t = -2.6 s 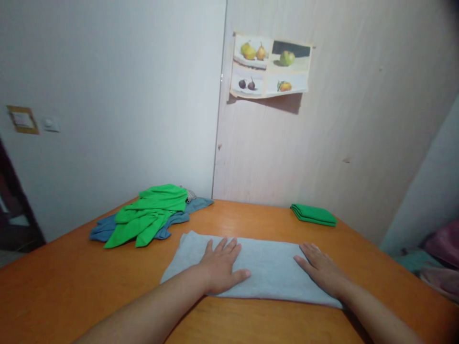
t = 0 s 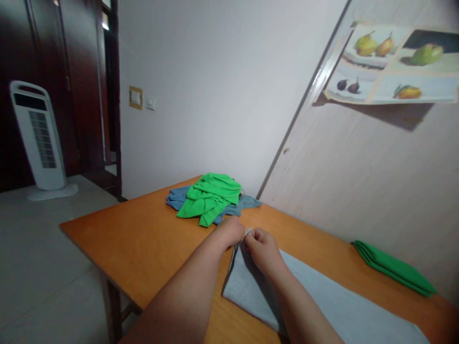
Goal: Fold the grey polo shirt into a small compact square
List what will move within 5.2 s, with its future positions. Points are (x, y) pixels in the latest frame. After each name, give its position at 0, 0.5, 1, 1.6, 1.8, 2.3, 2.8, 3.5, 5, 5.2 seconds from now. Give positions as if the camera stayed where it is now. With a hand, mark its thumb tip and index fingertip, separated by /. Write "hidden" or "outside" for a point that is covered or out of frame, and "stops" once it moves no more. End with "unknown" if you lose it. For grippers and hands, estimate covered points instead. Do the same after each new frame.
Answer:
grey polo shirt: (319, 299) (320, 303) (313, 300) (324, 309) stops
left hand: (242, 230)/(242, 234) (249, 235)/(242, 235) (240, 237)/(243, 234) (283, 264)/(275, 253) (282, 265)/(266, 247) unknown

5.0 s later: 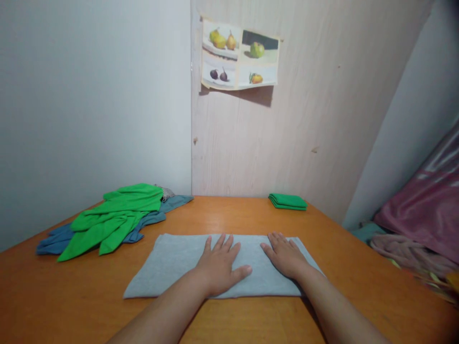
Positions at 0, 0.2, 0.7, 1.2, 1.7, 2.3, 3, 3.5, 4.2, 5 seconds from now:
right hand: (263, 244)/(269, 234) (263, 245)/(268, 234) (302, 230)/(301, 238) (300, 234)/(300, 236) (300, 230)/(299, 232) (301, 231)/(303, 236) (278, 244)/(286, 235) (276, 244)/(285, 235) unknown

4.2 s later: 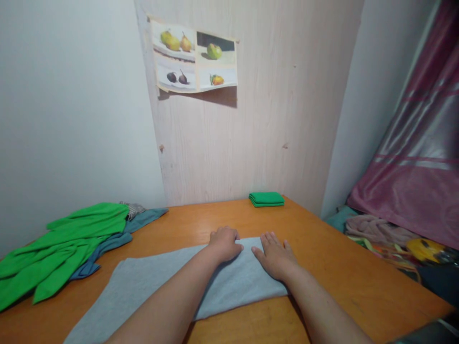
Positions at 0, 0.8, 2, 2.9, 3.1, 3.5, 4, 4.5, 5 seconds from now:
left hand: (241, 247)/(238, 242) (236, 241)/(237, 240) (234, 248)/(237, 248) (240, 266)/(240, 248) (237, 264)/(239, 246) (226, 257)/(232, 240) (215, 271)/(219, 261) (214, 272)/(216, 256) (207, 269)/(204, 250)

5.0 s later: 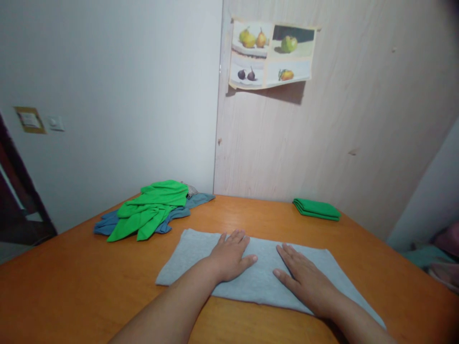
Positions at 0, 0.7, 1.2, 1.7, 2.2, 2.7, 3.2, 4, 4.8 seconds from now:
left hand: (257, 257)/(250, 240) (240, 241)/(226, 229) unknown
right hand: (277, 274)/(279, 249) (277, 274)/(279, 250) (277, 273)/(279, 249) (286, 261)/(291, 247) (301, 252)/(311, 245) (290, 247)/(295, 239) (246, 253)/(250, 241) (245, 258)/(251, 241) (245, 259)/(250, 241)

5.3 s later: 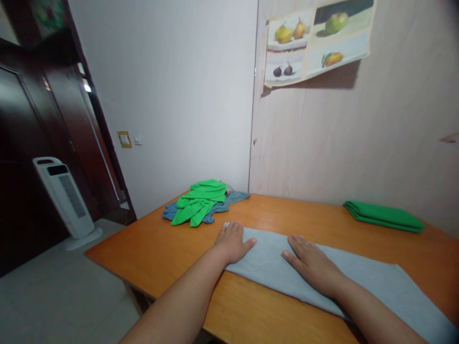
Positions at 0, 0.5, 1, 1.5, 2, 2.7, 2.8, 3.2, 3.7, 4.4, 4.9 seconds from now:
left hand: (258, 241)/(245, 228) (265, 244)/(256, 230) (271, 254)/(263, 236) (286, 278)/(278, 247) unknown
right hand: (286, 257)/(291, 242) (285, 255)/(291, 240) (285, 254)/(291, 240) (286, 255)/(291, 239) (290, 254)/(295, 240) (291, 253)/(294, 240) (290, 253)/(294, 240) (303, 248)/(314, 238) (322, 249)/(334, 240) (365, 272)/(381, 264) (326, 268)/(337, 254)

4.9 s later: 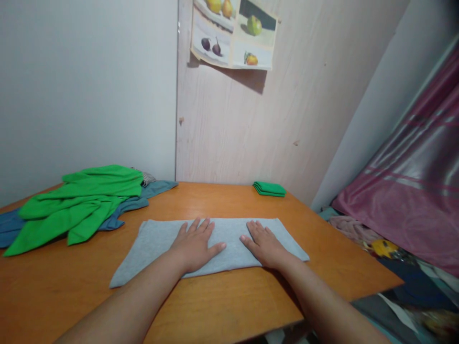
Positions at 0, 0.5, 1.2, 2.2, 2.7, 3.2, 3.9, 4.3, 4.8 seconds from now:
left hand: (226, 245)/(215, 225) (227, 245)/(216, 225) (220, 238)/(215, 225) (196, 205)/(200, 206) unknown
right hand: (243, 237)/(249, 223) (238, 236)/(244, 223) (225, 238)/(228, 229) (195, 245)/(205, 226) (188, 245)/(199, 225) (194, 243)/(203, 224) (236, 232)/(239, 219) (247, 228)/(249, 218) (261, 220)/(265, 216)

